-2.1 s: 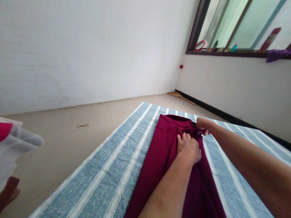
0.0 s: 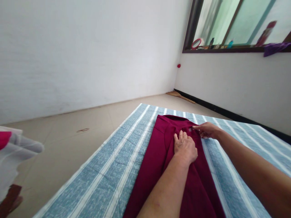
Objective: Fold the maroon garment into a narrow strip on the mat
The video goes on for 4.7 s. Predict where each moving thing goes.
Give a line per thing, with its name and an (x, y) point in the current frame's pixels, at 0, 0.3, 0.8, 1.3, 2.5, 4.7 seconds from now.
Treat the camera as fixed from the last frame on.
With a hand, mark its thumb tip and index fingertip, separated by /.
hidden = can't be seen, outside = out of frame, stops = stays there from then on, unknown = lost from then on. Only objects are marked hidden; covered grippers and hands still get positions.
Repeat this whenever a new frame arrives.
maroon garment: (173, 165) (173, 165) (172, 165) (172, 165) (173, 160) (179, 157)
left hand: (197, 148)/(190, 138) (197, 148)/(191, 138) (197, 148)/(191, 139) (197, 147)/(191, 138) (198, 138)/(193, 134) unknown
right hand: (191, 128)/(198, 130) (193, 127)/(196, 127) (193, 129)/(196, 129) (192, 129)/(196, 130) (193, 126)/(193, 127) (194, 125)/(190, 122)

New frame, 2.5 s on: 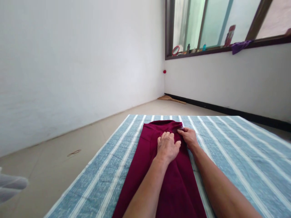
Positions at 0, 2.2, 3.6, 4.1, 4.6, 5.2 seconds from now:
maroon garment: (161, 168) (165, 164) (165, 164) (165, 165) (164, 166) (163, 168)
right hand: (177, 130)/(178, 131) (175, 129)/(173, 127) (174, 131)/(174, 136) (178, 127)/(180, 134) (180, 127)/(180, 132) (182, 130)/(182, 130)

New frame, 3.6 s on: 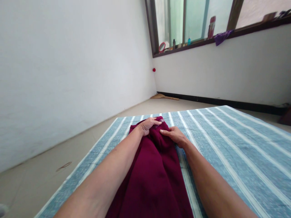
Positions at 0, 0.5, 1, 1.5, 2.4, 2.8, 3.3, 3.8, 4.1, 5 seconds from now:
maroon garment: (152, 168) (152, 169) (153, 170) (153, 171) (151, 172) (149, 173) (148, 174) stops
left hand: (164, 125)/(164, 123) (167, 122)/(167, 121) (167, 124)/(169, 120) (166, 125)/(167, 121) (163, 129)/(161, 129) (159, 132)/(157, 132) (153, 133)/(157, 132) (151, 136)/(155, 133) (152, 136)/(154, 135) (156, 131)/(156, 130)
right hand: (160, 131)/(161, 136) (165, 127)/(168, 133) (168, 126)/(168, 131) (170, 129)/(171, 128) (168, 129)/(168, 130) (161, 134)/(163, 135) (157, 136)/(162, 134) (155, 136)/(162, 134) (154, 137)/(161, 134) (155, 141)/(161, 134)

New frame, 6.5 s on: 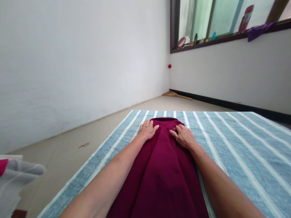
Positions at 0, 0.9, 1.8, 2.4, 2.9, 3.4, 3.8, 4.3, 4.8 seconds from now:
maroon garment: (161, 167) (161, 168) outside stops
left hand: (158, 125)/(154, 123) (157, 127)/(153, 123) (122, 200)/(124, 178) (114, 207)/(117, 190) (114, 205)/(117, 190) (115, 205)/(118, 189) (117, 206)/(119, 191) outside/(114, 206) outside
right hand: (170, 131)/(175, 131) (170, 134)/(174, 132) (170, 144)/(171, 140) outside/(207, 215) outside outside outside outside outside

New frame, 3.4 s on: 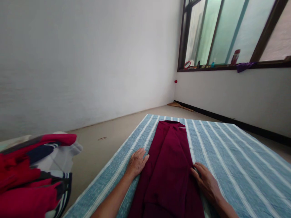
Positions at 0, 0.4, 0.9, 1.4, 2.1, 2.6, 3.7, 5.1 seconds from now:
left hand: (147, 156)/(147, 152) (148, 156)/(148, 152) (148, 155)/(149, 153) (154, 164)/(157, 161) (154, 163)/(156, 162) (155, 161)/(157, 164) (129, 145)/(131, 146) (125, 151)/(122, 154)
right hand: (191, 170)/(191, 166) (192, 171)/(192, 167) (194, 172)/(193, 167) (180, 174)/(178, 169) (166, 172)/(164, 165) stops

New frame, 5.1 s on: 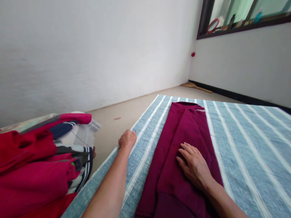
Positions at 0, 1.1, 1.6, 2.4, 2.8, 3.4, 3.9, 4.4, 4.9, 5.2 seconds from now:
left hand: (133, 132)/(131, 134) (133, 132)/(130, 134) (133, 132)/(130, 134) (133, 133)/(131, 134) (134, 133)/(131, 134) (152, 165)/(155, 166) (161, 200)/(163, 190) (159, 198)/(163, 191) (158, 189)/(160, 197) (159, 188)/(159, 192)
right hand: (180, 158)/(177, 151) (179, 157)/(177, 151) (179, 157)/(177, 151) (179, 158)/(178, 152) (179, 158)/(178, 152) (179, 158)/(178, 153) (180, 158)/(178, 153) (163, 194)/(161, 176) (164, 201)/(162, 177) (165, 198)/(162, 179)

